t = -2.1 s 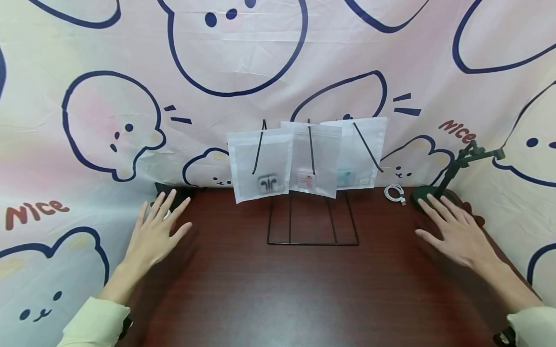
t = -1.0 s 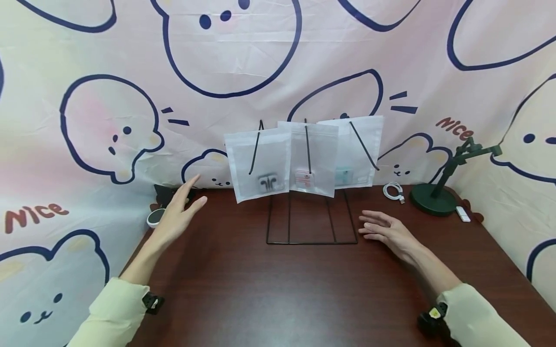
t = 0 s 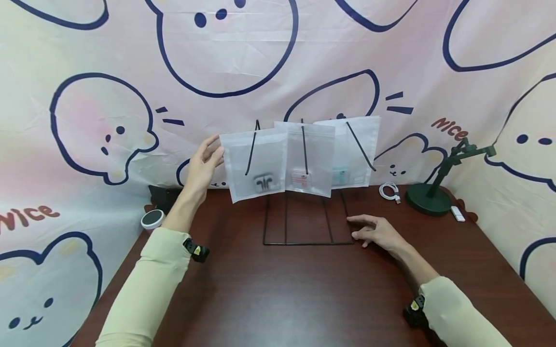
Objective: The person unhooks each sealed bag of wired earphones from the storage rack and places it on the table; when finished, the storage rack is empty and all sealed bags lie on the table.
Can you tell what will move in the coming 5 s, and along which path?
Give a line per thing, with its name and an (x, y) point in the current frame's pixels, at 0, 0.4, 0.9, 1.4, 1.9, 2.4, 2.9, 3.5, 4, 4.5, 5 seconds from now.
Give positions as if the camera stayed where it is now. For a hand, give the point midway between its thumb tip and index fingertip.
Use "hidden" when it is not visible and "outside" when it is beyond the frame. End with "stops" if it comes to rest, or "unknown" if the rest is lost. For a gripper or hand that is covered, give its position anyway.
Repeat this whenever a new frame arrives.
sealed bag with white earphones: (255, 166) (254, 167) (253, 174) (248, 195) (239, 211) (216, 223) (189, 231) (196, 235) (204, 231) (212, 231) (209, 231)
left hand: (216, 142) (223, 141) (220, 149) (210, 162) (196, 177) (165, 193) (143, 196) (164, 198) (172, 199) (177, 199) (181, 201)

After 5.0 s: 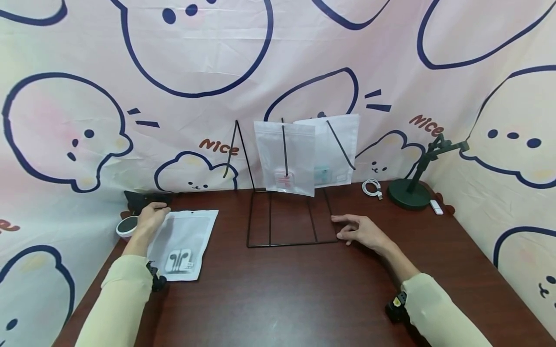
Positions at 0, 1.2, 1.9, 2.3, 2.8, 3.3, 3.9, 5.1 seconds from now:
sealed bag with pink earphones: (286, 159) (286, 159) (286, 162) (287, 172) (287, 194) (286, 230) (224, 246) (159, 228)
left hand: (160, 206) (239, 144) (252, 133) (255, 141) (255, 158) (250, 182) (185, 203) (128, 180)

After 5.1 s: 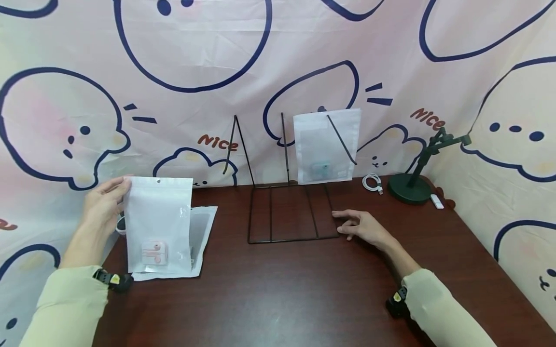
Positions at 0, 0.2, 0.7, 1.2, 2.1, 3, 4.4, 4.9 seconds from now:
sealed bag with pink earphones: (158, 226) (163, 225) (171, 232) (177, 235) stops
left hand: (126, 178) (135, 177) (150, 186) (159, 190) (190, 184) (243, 219) (245, 224) (245, 224)
right hand: (330, 222) (330, 221) (330, 221) (331, 221) (331, 222) (330, 221) (345, 175) (360, 125)

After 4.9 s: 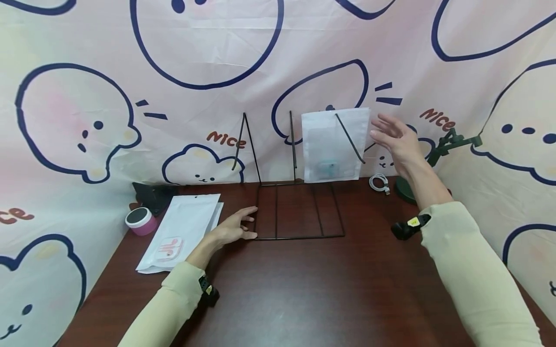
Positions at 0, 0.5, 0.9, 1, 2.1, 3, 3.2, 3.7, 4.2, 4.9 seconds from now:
sealed bag with green earphones: (334, 146) (335, 147) (335, 148) (336, 149) (360, 185) (396, 223) (400, 224) (402, 221) (395, 232) (395, 232)
right hand: (369, 124) (367, 125) (364, 127) (362, 126) (381, 147) (421, 183) (431, 186) (432, 184) (410, 190) (406, 193)

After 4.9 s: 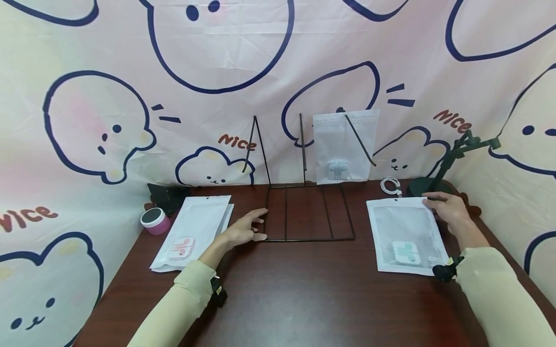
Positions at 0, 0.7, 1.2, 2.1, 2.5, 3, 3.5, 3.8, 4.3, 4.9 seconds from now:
sealed bag with green earphones: (407, 236) (400, 247) stops
sealed bag with blue earphones: (345, 147) (345, 147) (345, 147) (345, 147) (344, 148) (345, 155) (360, 173) (367, 190) (386, 207) (417, 220)
right hand: (419, 196) (414, 195) (416, 191) (381, 128) (367, 121) (364, 120) (380, 135) (390, 150) (414, 168) (451, 182)

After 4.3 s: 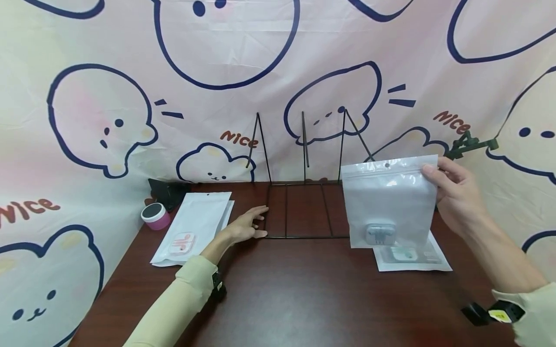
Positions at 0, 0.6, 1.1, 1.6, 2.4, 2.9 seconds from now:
sealed bag with blue earphones: (390, 203) (421, 218) (416, 223) (411, 228) (405, 229) (405, 231)
right hand: (416, 167) (451, 181) (443, 183) (422, 182) (413, 191) unknown

